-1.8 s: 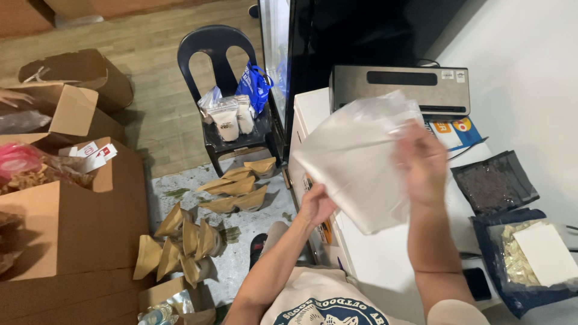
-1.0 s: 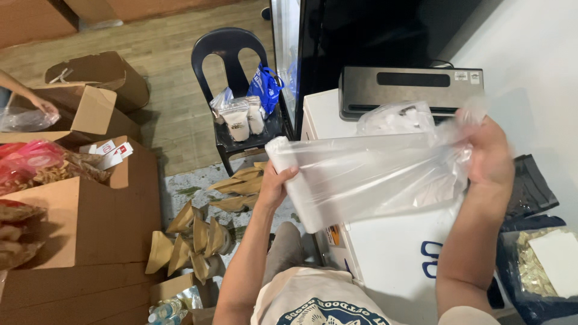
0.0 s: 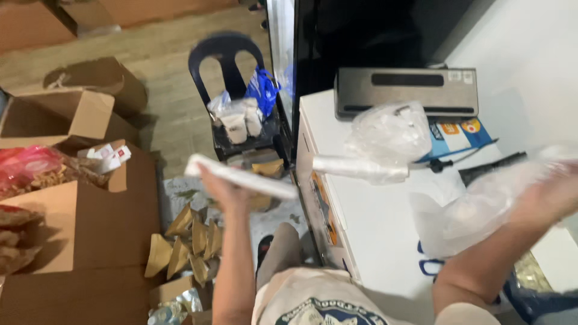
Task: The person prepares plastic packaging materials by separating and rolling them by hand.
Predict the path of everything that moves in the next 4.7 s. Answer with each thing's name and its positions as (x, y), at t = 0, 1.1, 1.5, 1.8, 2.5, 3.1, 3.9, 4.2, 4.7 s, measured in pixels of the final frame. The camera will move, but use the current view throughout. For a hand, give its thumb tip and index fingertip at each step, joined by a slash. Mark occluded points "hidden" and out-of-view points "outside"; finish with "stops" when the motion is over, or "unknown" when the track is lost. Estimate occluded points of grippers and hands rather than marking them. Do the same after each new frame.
roll of clear plastic bags: (242, 178) (377, 194) stops
clear plastic bag: (483, 206) (306, 187) (305, 196) (306, 198) (286, 175) (287, 168) (280, 175) (293, 177) (285, 177)
left hand: (200, 170)/(213, 171) (284, 178)/(286, 181) (280, 177)/(278, 179) (270, 176)/(270, 178) (241, 175)/(237, 172) (283, 183)/(272, 177) (253, 195)/(249, 174) (280, 196)/(270, 179) (256, 186)/(256, 177)
right hand: (576, 159)/(566, 155) (292, 171)/(290, 159) (287, 174)/(285, 165) (285, 180)/(284, 162) (314, 176)/(310, 148) (305, 165)/(311, 165) (312, 182)/(299, 150) (314, 154)/(312, 139) (311, 173)/(305, 154)

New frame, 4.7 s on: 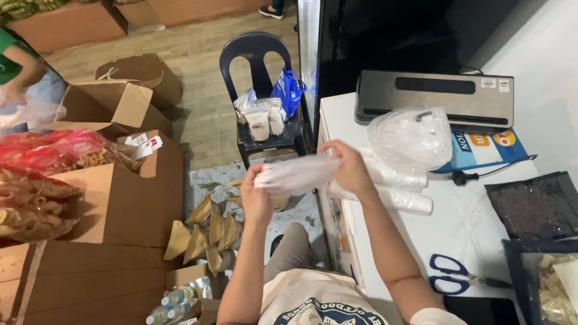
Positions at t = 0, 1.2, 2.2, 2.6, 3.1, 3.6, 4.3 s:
clear plastic bag: (298, 173) (299, 164) (295, 179) (294, 173) (300, 197) (311, 194) (272, 185)
left hand: (269, 180)/(270, 172) (263, 178)/(256, 168) (262, 197)/(258, 184) (256, 204)/(252, 191) (314, 213)/(307, 181) (291, 215)/(295, 225) (250, 184)/(259, 190)
right hand: (324, 173)/(320, 153) (340, 165)/(334, 148) (342, 174)/(339, 162) (338, 161)/(336, 153) (318, 196)/(311, 187) (348, 184)/(346, 175) (296, 195)/(289, 200)

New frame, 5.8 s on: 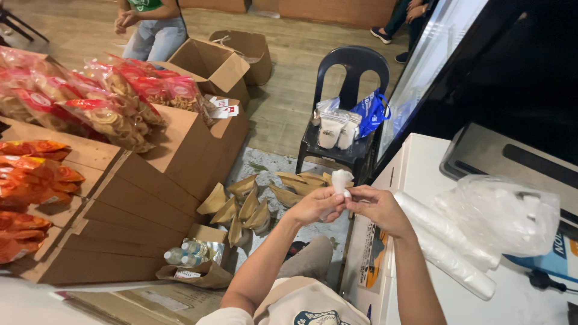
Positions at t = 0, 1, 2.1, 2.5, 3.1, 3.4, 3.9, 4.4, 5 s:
clear plastic bag: (340, 185) (345, 182) (358, 177) (354, 178) (350, 190) (342, 185) (359, 188) (353, 184) (336, 176)
left hand: (344, 200)/(345, 207) (350, 193)/(355, 197) (359, 188)/(365, 185) (354, 189)/(358, 187) (348, 193)/(355, 199) (337, 189)/(344, 195) (355, 200)/(354, 192) (352, 202)/(345, 190) (331, 191)/(330, 185)
right hand: (346, 212)/(346, 196) (356, 202)/(357, 202) (364, 198)/(368, 203) (356, 199)/(369, 188) (358, 193)/(357, 189) (358, 186)/(355, 187) (346, 209)/(346, 199) (348, 190)/(351, 188) (353, 191)/(352, 187)

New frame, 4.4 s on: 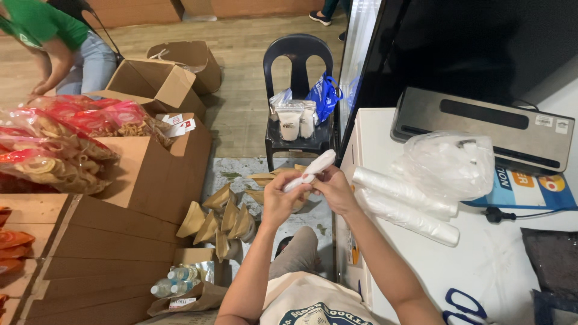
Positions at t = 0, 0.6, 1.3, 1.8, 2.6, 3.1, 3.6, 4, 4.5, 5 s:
roll of clear plastic bags: (408, 218) (408, 218) (408, 218) (408, 218) (408, 218) (408, 218) (408, 218) (403, 225) (361, 173) (359, 165)
clear plastic bag: (309, 172) (292, 168) (302, 180) (301, 179) (340, 167) hidden hidden hidden hidden hidden
left hand: (312, 190)/(303, 180) (291, 184)/(288, 179) (307, 192)/(308, 187) (301, 186)/(305, 181) (348, 172)/(348, 165) (461, 184)/(465, 176) (414, 215)/(418, 202) (391, 244)/(390, 219) (367, 188)/(368, 174) (370, 178)/(363, 158)
right hand: (306, 180)/(309, 176) (311, 179)/(309, 176) (309, 179)/(305, 175) (310, 182)/(308, 179) (425, 165)/(427, 157) (477, 175)/(490, 158) (482, 166)/(503, 154) (437, 167)/(444, 153) (370, 171)/(380, 154) (360, 161)/(370, 149)

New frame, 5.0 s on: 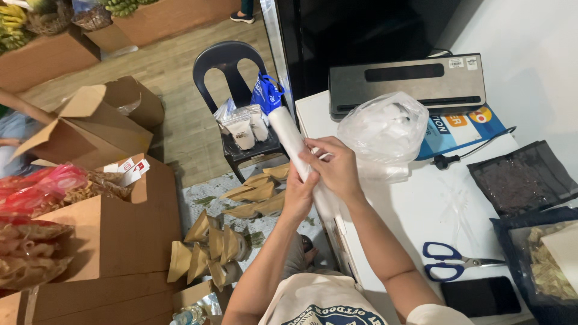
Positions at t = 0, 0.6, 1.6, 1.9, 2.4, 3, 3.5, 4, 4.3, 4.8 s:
roll of clear plastic bags: (303, 162) (294, 182) (248, 211) (258, 202) (248, 188) (361, 195) stops
clear plastic bag: hidden (313, 155) (339, 174) (316, 191) (467, 189) (367, 178) (307, 164) (276, 170) (278, 174) (279, 180)
left hand: (317, 172)/(307, 152) (285, 172)/(307, 170) (252, 196)/(243, 177) (270, 178)/(256, 163) (230, 172)/(224, 181) (295, 181)/(284, 171) (292, 189)/(291, 181) (288, 189)/(279, 182) (279, 188)/(275, 184) (223, 184)/(225, 184)
right hand: (301, 159)/(307, 144) (331, 143)/(326, 141) (421, 132)/(412, 131) (359, 159)/(343, 160) (550, 171)/(567, 177) (322, 141)/(319, 135) (288, 162)/(304, 133) (275, 168)/(278, 176) (270, 179)/(272, 177) (302, 142)/(306, 153)

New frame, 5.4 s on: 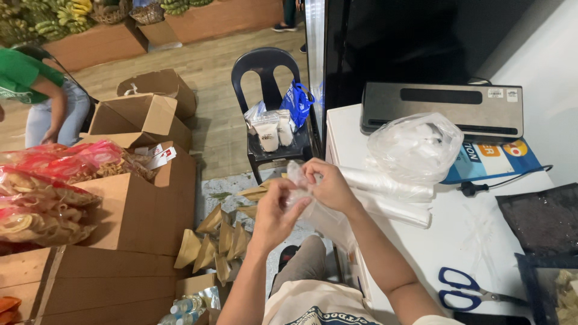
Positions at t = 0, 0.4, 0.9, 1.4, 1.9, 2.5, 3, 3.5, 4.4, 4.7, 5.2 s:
clear plastic bag: (312, 203) (301, 194) (279, 187) (279, 182) (302, 180) (305, 175) (308, 181) (281, 185) (311, 214) (317, 199) (317, 199)
left hand: (307, 204)/(294, 195) (286, 195)/(276, 185) (254, 187)/(255, 183) (243, 186)/(241, 181) (282, 199)/(276, 189) (286, 204)/(275, 190) (281, 209)/(273, 196) (244, 190)/(246, 183) (311, 218)/(303, 191) (321, 224)/(318, 201) (305, 216)/(306, 235)
right hand: (298, 193)/(316, 191) (312, 185)/(337, 186) (306, 182)/(304, 174) (319, 176)/(314, 157) (329, 158)/(329, 152) (335, 152)/(337, 144) (341, 156)/(341, 138) (331, 183)/(328, 177) (325, 210)/(315, 199) (325, 203)/(320, 192) (338, 181)/(332, 175)

